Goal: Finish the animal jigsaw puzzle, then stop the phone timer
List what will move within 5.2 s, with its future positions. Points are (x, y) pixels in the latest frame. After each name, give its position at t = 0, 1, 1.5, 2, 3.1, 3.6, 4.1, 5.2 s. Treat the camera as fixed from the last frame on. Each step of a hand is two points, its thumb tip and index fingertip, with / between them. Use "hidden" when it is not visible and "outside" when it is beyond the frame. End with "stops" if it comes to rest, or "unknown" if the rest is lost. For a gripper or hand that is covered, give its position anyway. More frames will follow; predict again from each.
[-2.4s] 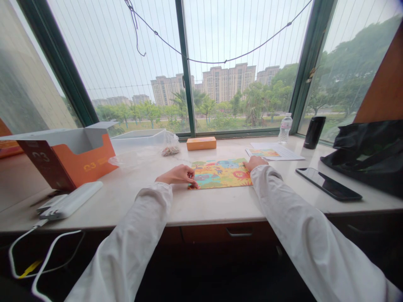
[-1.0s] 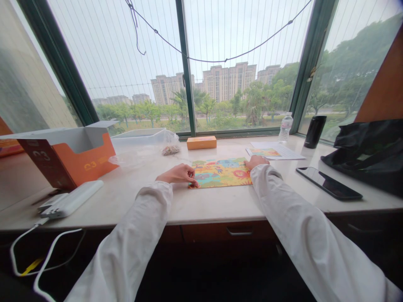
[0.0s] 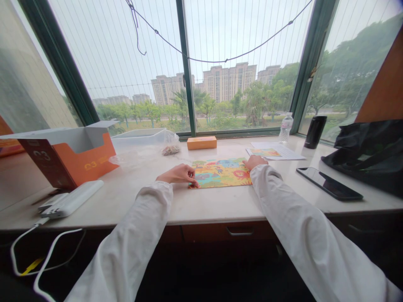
left hand: (197, 186)/(189, 182) (197, 186)/(189, 181) (197, 186)/(189, 181) (197, 187)/(189, 182) (197, 186)/(189, 181) (198, 185)/(189, 181) (200, 174)/(187, 177) (200, 174)/(188, 179)
right hand: (244, 161)/(250, 160) (245, 162)/(251, 161) (244, 162)/(251, 161) (244, 162)/(251, 161) (244, 161)/(251, 160) (244, 162)/(250, 161) (216, 163)/(214, 163) (231, 158)/(229, 159)

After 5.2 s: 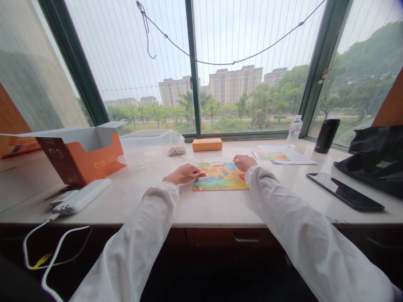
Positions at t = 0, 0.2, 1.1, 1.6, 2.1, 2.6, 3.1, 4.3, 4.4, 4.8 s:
black smartphone: (344, 192) (344, 192) (344, 192) (344, 213) (344, 245) (344, 299) outside outside outside outside
left hand: (205, 175)/(194, 180) (206, 184)/(195, 181) (208, 182)/(197, 183) (208, 169)/(197, 178) (247, 224)/(230, 241) outside outside outside outside outside
right hand: (237, 160)/(234, 161) (250, 158)/(253, 160) (250, 161)/(258, 165) unknown

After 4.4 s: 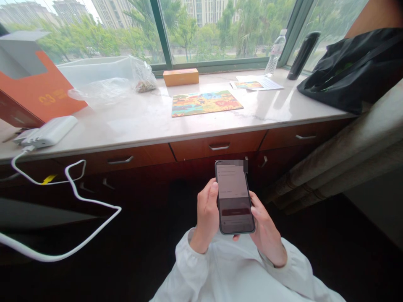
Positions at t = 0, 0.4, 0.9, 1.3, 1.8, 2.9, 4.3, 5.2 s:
black smartphone: (234, 196) (232, 198) (229, 196) stops
left hand: (216, 182)/(228, 184) (213, 182)/(225, 185) (210, 179)/(223, 184) (212, 176)/(223, 184) (211, 174)/(223, 181) (206, 178)/(221, 180) (208, 176)/(222, 180) (209, 176)/(220, 185)
right hand: (248, 206)/(238, 190) (245, 206)/(235, 193) (241, 204)/(232, 193) (238, 200)/(231, 192) (237, 195)/(230, 187) (239, 200)/(234, 187) (240, 193)/(232, 183) (237, 192)/(229, 185)

